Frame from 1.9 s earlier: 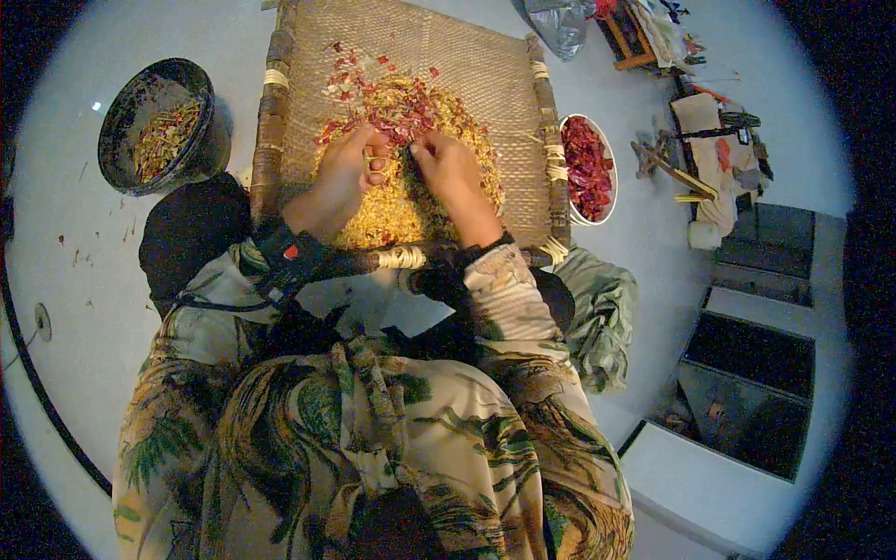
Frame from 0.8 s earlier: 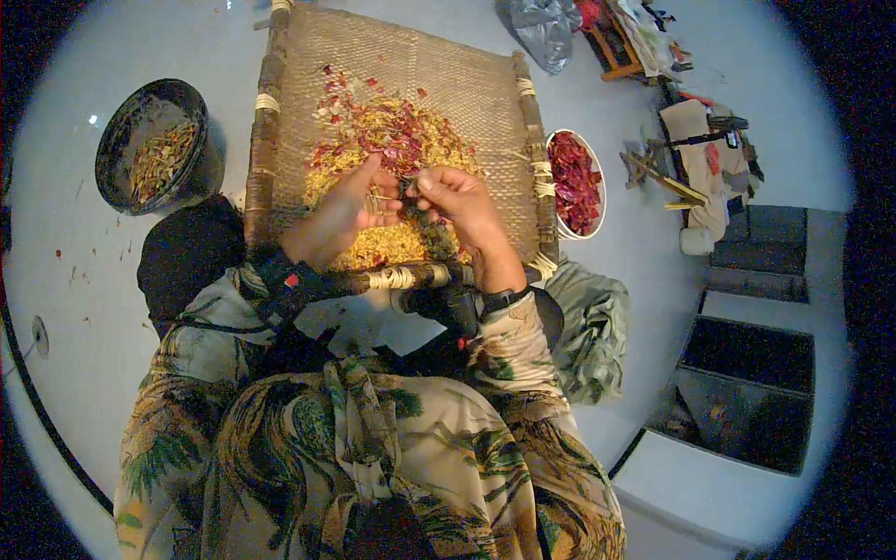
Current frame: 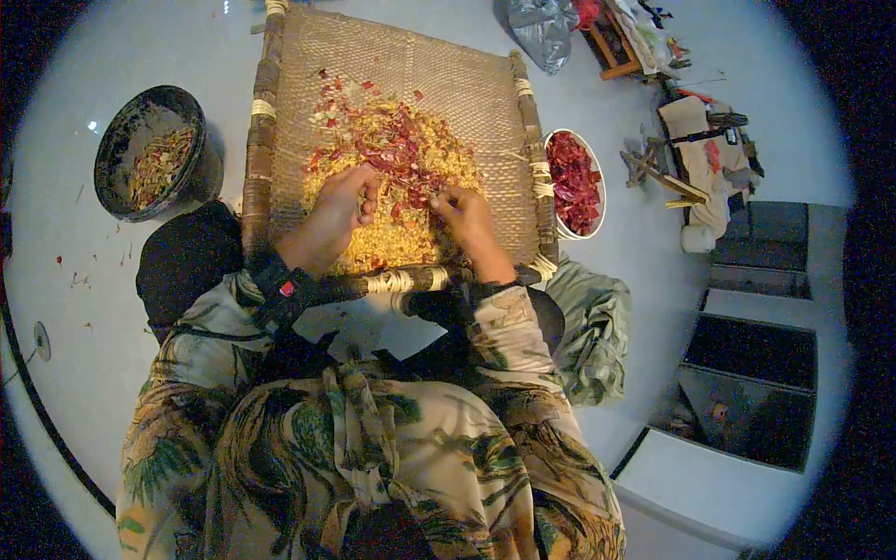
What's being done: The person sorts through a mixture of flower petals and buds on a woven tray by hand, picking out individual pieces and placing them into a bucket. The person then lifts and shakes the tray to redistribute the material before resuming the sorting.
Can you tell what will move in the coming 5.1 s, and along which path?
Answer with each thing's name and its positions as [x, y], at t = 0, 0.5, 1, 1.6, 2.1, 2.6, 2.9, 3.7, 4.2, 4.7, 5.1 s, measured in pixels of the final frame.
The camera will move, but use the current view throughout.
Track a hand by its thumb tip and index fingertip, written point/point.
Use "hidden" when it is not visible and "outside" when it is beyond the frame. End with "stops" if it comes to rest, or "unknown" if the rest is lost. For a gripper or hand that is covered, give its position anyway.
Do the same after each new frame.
left hand: [370, 171]/[371, 185] [379, 170]/[391, 188] [376, 176]/[381, 191] [378, 177]/[383, 192] [385, 178]/[392, 194] [382, 179]/[388, 196] [382, 174]/[389, 191] [375, 177]/[382, 191] [374, 176]/[381, 190] [363, 171]/[371, 183] [362, 170]/[369, 182]
right hand: [436, 201]/[443, 199] [437, 191]/[437, 192] [444, 207]/[447, 209] [443, 201]/[449, 200] [428, 204]/[438, 189] [453, 189]/[452, 196] [434, 197]/[438, 188] [419, 228]/[428, 224] [424, 203]/[430, 208] [398, 198]/[409, 192] [425, 190]/[431, 192]

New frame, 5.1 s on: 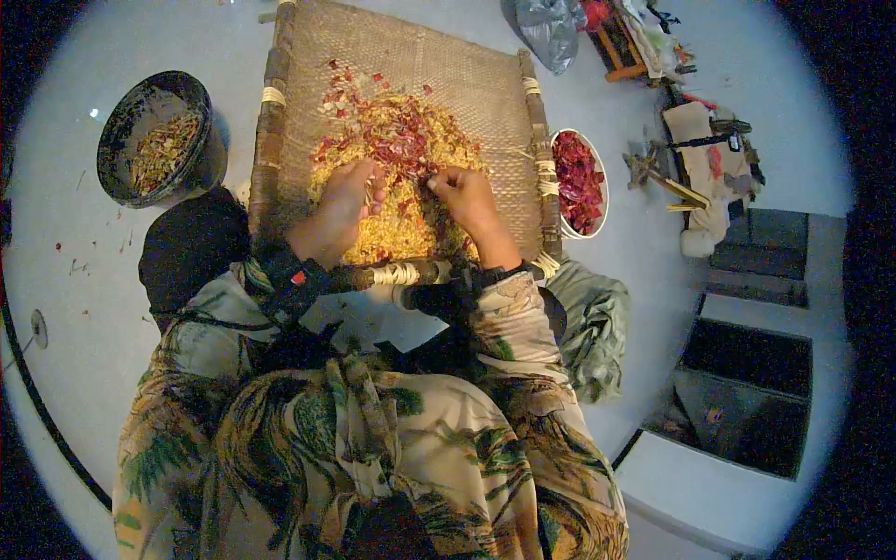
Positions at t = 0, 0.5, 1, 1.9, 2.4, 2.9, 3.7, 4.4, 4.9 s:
bunch of dried chili stems: [370, 192] [343, 160] [281, 131] [256, 121] [263, 120] stops
pile of yellow seeds and red flakes: [400, 176] [400, 176] [389, 177] [379, 170] [389, 168] [392, 170] [393, 166] [391, 165] [382, 168]
left hand: [372, 161]/[379, 173] [338, 131]/[350, 143] [280, 95]/[294, 104] [252, 84]/[265, 94] [260, 83]/[271, 93] stops
right hand: [433, 184]/[439, 185] [385, 148]/[387, 133] [441, 182]/[444, 162] [379, 192]/[370, 159] [349, 179]/[338, 156] [378, 171]/[393, 138] [329, 198]/[318, 180] [366, 186]/[356, 159] [348, 112]/[352, 94]

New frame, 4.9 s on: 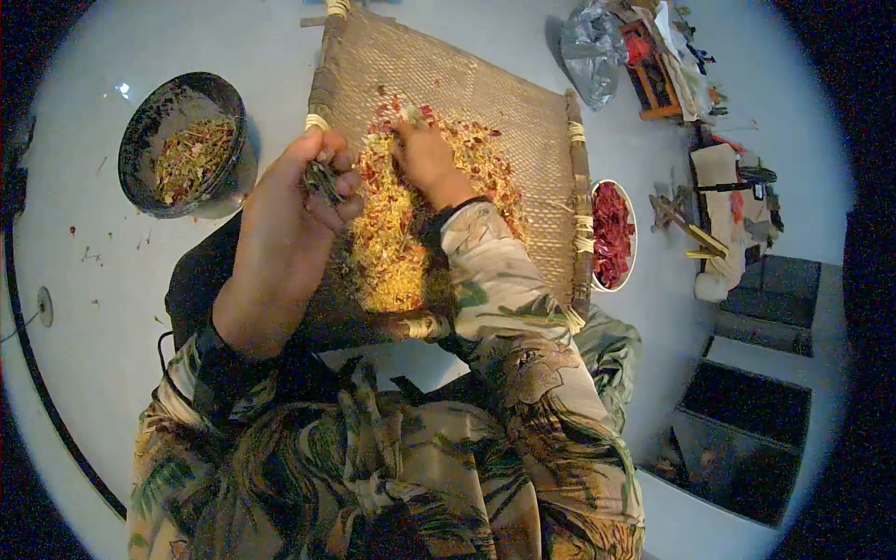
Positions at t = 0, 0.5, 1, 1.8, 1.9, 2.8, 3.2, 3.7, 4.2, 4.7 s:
bunch of dried chili stems: [322, 181] [305, 176] [305, 175] [403, 214] [409, 215] hidden hidden hidden hidden hidden
small red chili piece: hidden hidden [428, 122] [440, 201] [453, 205] [459, 254] [453, 251] [465, 247] [436, 243] [437, 246]
left hand: [318, 134]/[334, 148] [299, 131]/[320, 144] [300, 132]/[318, 148] [395, 167]/[425, 190] [398, 169]/[429, 193] [149, 100]/[182, 107] [143, 113]/[170, 110] [426, 199]/[432, 201] [420, 214]/[444, 233] [419, 209]/[447, 229]
right hand: [395, 148]/[400, 129] [421, 118]/[425, 109] [417, 126]/[418, 122] [454, 199]/[439, 186] [476, 193]/[450, 188] [467, 247]/[458, 234] [462, 246]/[450, 225] [488, 249]/[471, 212] [501, 240]/[474, 209] [459, 261]/[460, 242]

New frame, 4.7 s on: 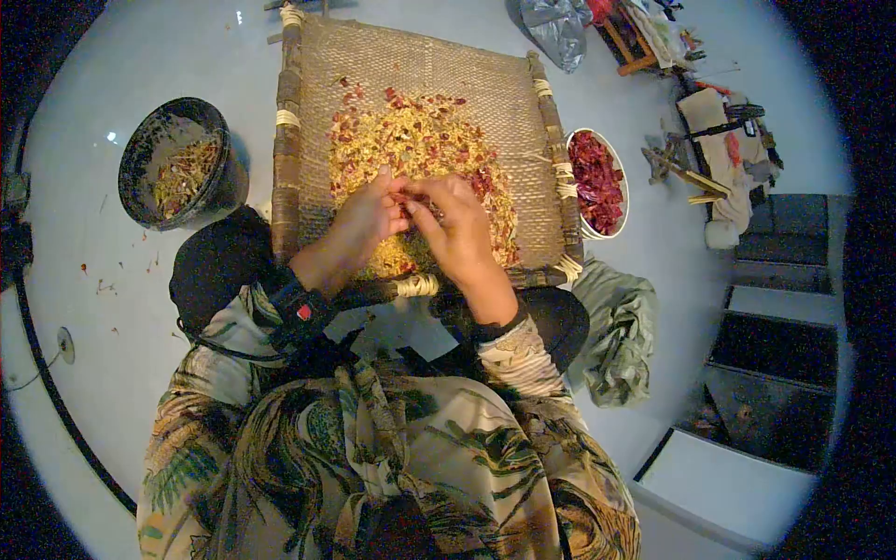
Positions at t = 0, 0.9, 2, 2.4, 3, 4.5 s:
small red chili piece: [402, 197] [415, 198] [370, 189] [374, 194] hidden hidden
left hand: [383, 170]/[414, 186] [411, 190]/[410, 200] [349, 148]/[384, 165] [379, 173]/[383, 165] [365, 160]/[370, 157] [393, 160]/[408, 173]
right hand: [419, 203]/[417, 186] [430, 196]/[428, 189] [437, 189]/[438, 188] [471, 193]/[475, 188] [429, 204]/[437, 194] [434, 181]/[433, 171]

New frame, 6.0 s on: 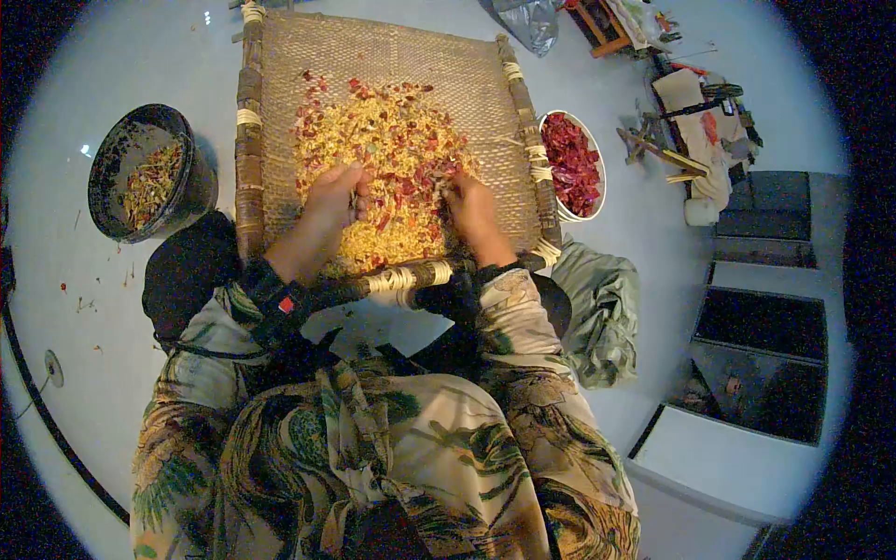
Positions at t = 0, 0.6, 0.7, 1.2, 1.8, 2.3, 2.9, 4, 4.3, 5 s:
small bunch of dried chili stems: [353, 202] [382, 213] [388, 214] [368, 207] [367, 206] [370, 208] stops
left hand: [360, 167]/[365, 179] [385, 173]/[399, 200] [386, 172]/[404, 200] [377, 175]/[375, 196] [376, 177]/[376, 198] [381, 179]/[378, 204] [381, 179]/[381, 204] [380, 185]/[389, 200] [380, 180]/[385, 200] [371, 173]/[384, 197]
right hand: [446, 191]/[455, 183] [424, 193]/[418, 204] [414, 197]/[409, 210] [443, 194]/[457, 188] [453, 164]/[461, 169] [448, 187]/[455, 184] [454, 183]/[460, 186] [428, 192]/[431, 202] [422, 187]/[427, 190] [404, 197]/[403, 200]

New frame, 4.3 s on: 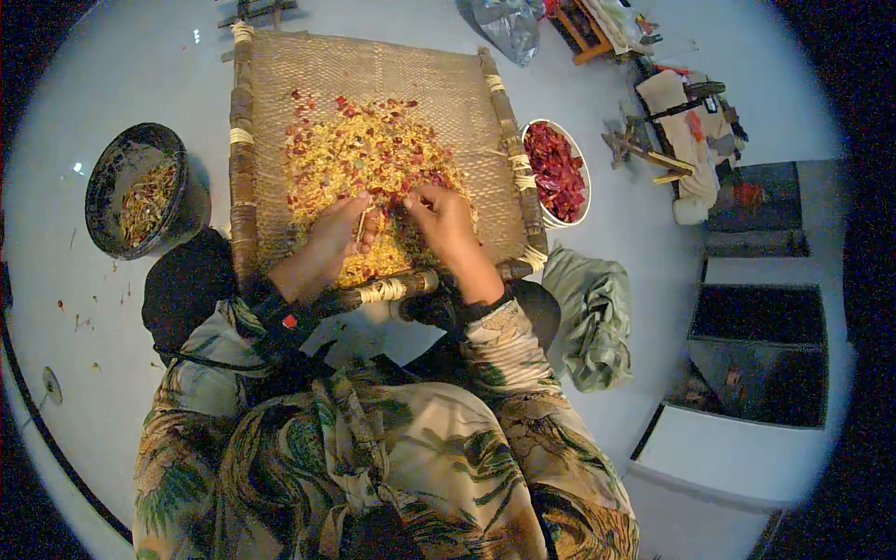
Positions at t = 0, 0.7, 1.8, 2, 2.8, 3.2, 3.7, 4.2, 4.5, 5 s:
left hand: [367, 193]/[373, 213] [359, 187]/[372, 210] [118, 176]/[125, 181] [136, 181]/[144, 172] [343, 221]/[364, 241] [328, 292]/[336, 249] [114, 173]/[131, 152] [360, 207]/[407, 227] [341, 208]/[379, 209] [353, 216]/[371, 221]
right hand: [408, 199]/[413, 202] [391, 209]/[390, 212] [402, 230]/[399, 232] [417, 233]/[413, 237] [399, 250]/[397, 243] [399, 266]/[401, 261] [421, 269]/[424, 267] [354, 244]/[331, 258] [416, 195]/[402, 195] [617, 214]/[625, 199]

